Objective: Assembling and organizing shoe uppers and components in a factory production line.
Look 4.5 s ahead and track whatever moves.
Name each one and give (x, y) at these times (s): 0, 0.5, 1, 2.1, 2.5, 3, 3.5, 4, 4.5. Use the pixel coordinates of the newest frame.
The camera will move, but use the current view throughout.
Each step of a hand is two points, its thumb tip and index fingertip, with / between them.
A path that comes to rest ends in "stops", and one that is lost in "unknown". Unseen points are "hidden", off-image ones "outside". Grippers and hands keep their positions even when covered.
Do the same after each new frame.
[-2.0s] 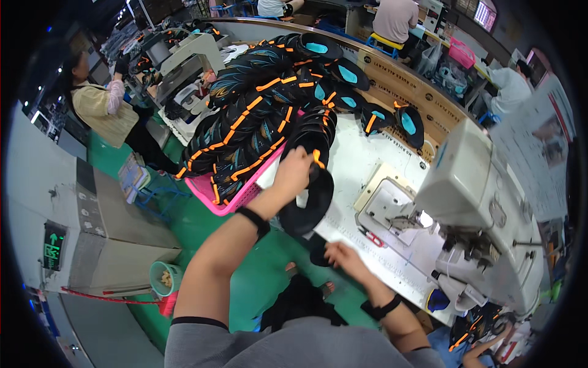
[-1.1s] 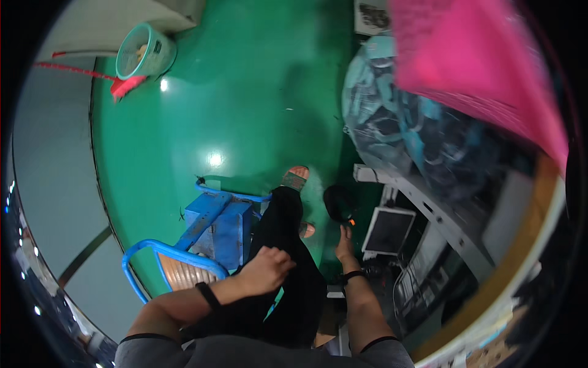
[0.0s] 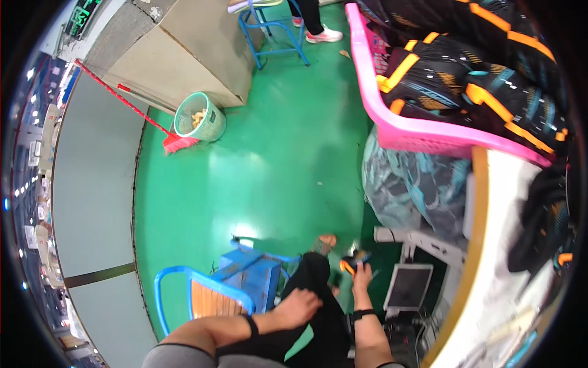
black shoe upper with orange tab: (354, 262) (355, 365) outside hidden hidden hidden hidden hidden hidden
short stack of black and orange shoe uppers: (544, 221) (544, 221) (544, 221) hidden hidden hidden outside outside hidden
left hand: (306, 309)/(311, 301) outside unknown
right hand: (347, 257)/(347, 259) (399, 358)/(374, 362) unknown

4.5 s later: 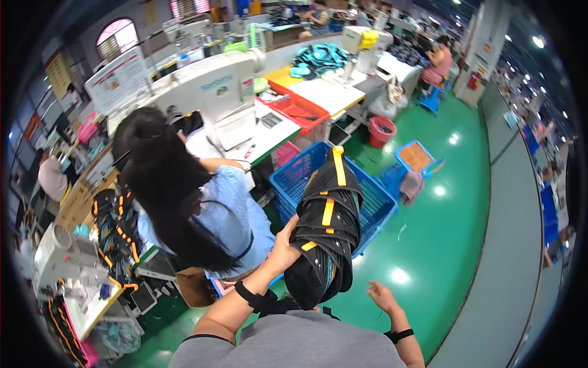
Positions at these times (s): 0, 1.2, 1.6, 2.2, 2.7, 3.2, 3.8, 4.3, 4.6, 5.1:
short stack of black and orange shoe uppers: (325, 230) (138, 291) (110, 296) (88, 239) (127, 147) (174, 127) (174, 126) hidden hidden hidden
left hand: (313, 242)/(303, 212) (139, 305)/(120, 292) (110, 307)/(95, 296) (82, 238)/(73, 220) (121, 141)/(124, 135) (168, 127)/(170, 122) (164, 138)/(166, 129) (107, 165)/(106, 163) (201, 306)/(201, 301) (332, 304)/(332, 298)
right hand: (370, 290)/(374, 281) (297, 301)/(296, 294) (251, 305)/(254, 297) (271, 318)/(275, 311) (201, 269)/(204, 264) (171, 187)/(172, 182) (222, 298)/(230, 293) (270, 358)/(275, 356) (304, 335)/(310, 333) (402, 331)/(405, 328)

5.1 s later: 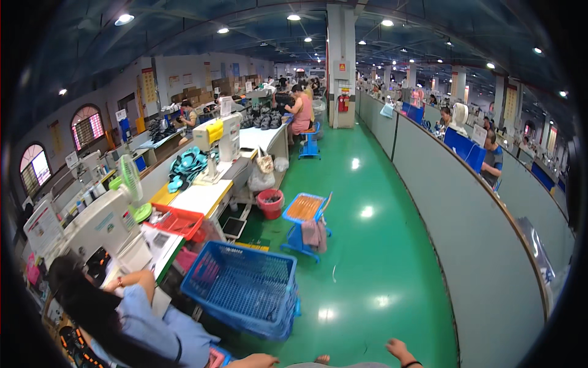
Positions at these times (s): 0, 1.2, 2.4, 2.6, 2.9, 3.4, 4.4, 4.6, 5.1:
left hand: (280, 366)/(279, 362) (359, 175)/(358, 174) (310, 130)/(310, 130) (304, 125)/(303, 126) (294, 114)/(293, 116) (277, 109)/(277, 110) (269, 118)/(266, 122) (270, 117)/(267, 121) (274, 114)/(273, 117)
right hand: (387, 348)/(389, 344) (385, 205)/(384, 205) (329, 156)/(331, 158) (325, 159)/(327, 161) (299, 134)/(299, 136) (285, 116)/(284, 116) (274, 118)/(277, 119) (273, 120)/(275, 121) (280, 116)/(280, 117)

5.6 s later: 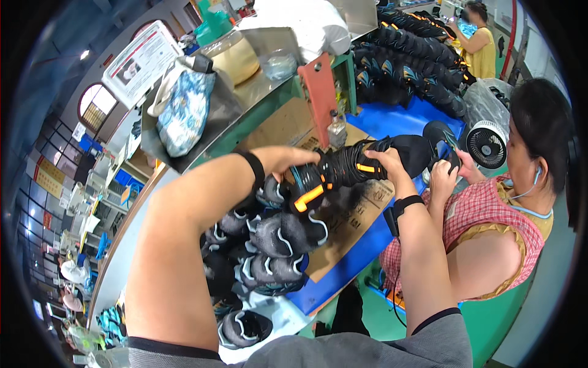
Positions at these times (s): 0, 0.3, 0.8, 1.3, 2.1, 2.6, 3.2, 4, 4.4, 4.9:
long stack of black and orange shoe uppers: (345, 167) (318, 175) (268, 171) (245, 183) (127, 300) (152, 352) (161, 345) (165, 318) stops
black shoe upper with light blue collar: hidden hidden hidden hidden (368, 196) (368, 196) (368, 196) (368, 196) (360, 207) (326, 277)
left hand: (322, 168)/(314, 177) (293, 168)/(286, 175) (228, 178)/(218, 149) (188, 220)/(183, 184) (130, 354)/(111, 328) outside outside/(159, 365) (135, 341)/(128, 333) (175, 367)/(172, 362) (259, 342)/(258, 315)
right hand: (367, 153)/(370, 157) (350, 164)/(351, 165) (323, 160)/(329, 155) (298, 174)/(312, 158) (143, 299)/(146, 288) (151, 352)/(150, 336) (165, 341)/(167, 327) (279, 268)/(282, 255) (359, 222)/(369, 208) (328, 296)/(350, 304)

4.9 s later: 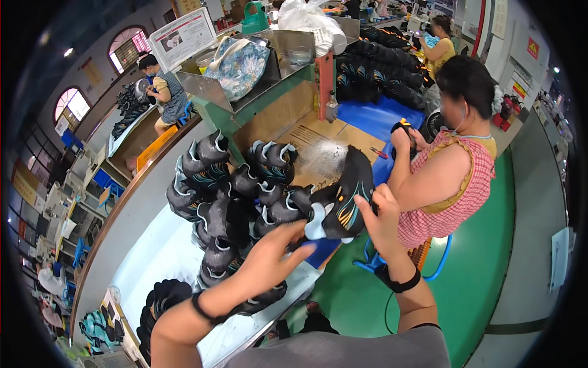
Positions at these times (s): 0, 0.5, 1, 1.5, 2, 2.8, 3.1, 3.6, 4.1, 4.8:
long stack of black and orange shoe uppers: (161, 308) (161, 308) (161, 308) (161, 308) (161, 308) (161, 308) (167, 321) (173, 303) (166, 300) (166, 300)
black shoe upper with light blue collar: (349, 193) (295, 185) (230, 147) (345, 240) (341, 219) hidden hidden hidden hidden hidden
black shoe upper with light blue collar: (322, 216) (335, 223) (340, 180) (349, 182) (349, 182) hidden hidden hidden hidden hidden
black shoe upper with orange tab: hidden hidden hidden hidden hidden hidden hidden (183, 348) (173, 357) outside
left hand: (310, 251)/(304, 228) (294, 213)/(298, 212) (225, 181)/(219, 180) (333, 244)/(336, 241) (330, 223)/(333, 215) outside (158, 346)/(155, 347) (151, 285)/(152, 280) (173, 343)/(173, 339) outside
right hand: (357, 199)/(373, 205) (369, 212)/(358, 215) (364, 176)/(355, 176) (352, 193)/(347, 190) (372, 257)/(370, 255) (200, 318)/(180, 310) (174, 300)/(159, 302) (197, 329)/(181, 316) (192, 348)/(186, 345) outside

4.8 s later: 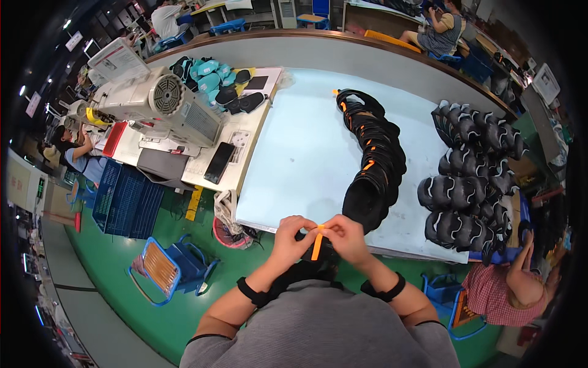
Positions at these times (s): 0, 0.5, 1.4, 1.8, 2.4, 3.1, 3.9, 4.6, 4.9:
black shoe upper with orange tab: (317, 253) (295, 211) (257, 162) (257, 162) (257, 162) hidden hidden hidden hidden
black shoe upper with orange tab: (364, 202) (351, 202) (325, 207) (298, 223) (254, 201) (270, 166) (274, 160) (274, 160) hidden
black shoe upper with orange tab: hidden hidden (357, 195) (357, 195) (357, 195) (357, 195) (325, 219) (283, 222) (281, 171)
black shoe upper with orange tab: hidden hidden hidden hidden hidden hidden (344, 169) (344, 169) (340, 181)
left hand: (314, 230)/(311, 228) (285, 200)/(296, 184) (306, 217)/(305, 214) (295, 209)/(296, 205) (248, 210)/(250, 185) (273, 158)/(272, 155) (323, 192)/(326, 192) (274, 202)/(290, 189) (280, 154)/(287, 134)
right hand: (320, 230)/(322, 228) (353, 192)/(355, 183) (353, 193)/(356, 188) (312, 206)/(309, 208) (270, 177)/(273, 177) (314, 187)/(316, 174) (332, 198)/(330, 191) (320, 197)/(324, 190) (360, 191)/(359, 176)

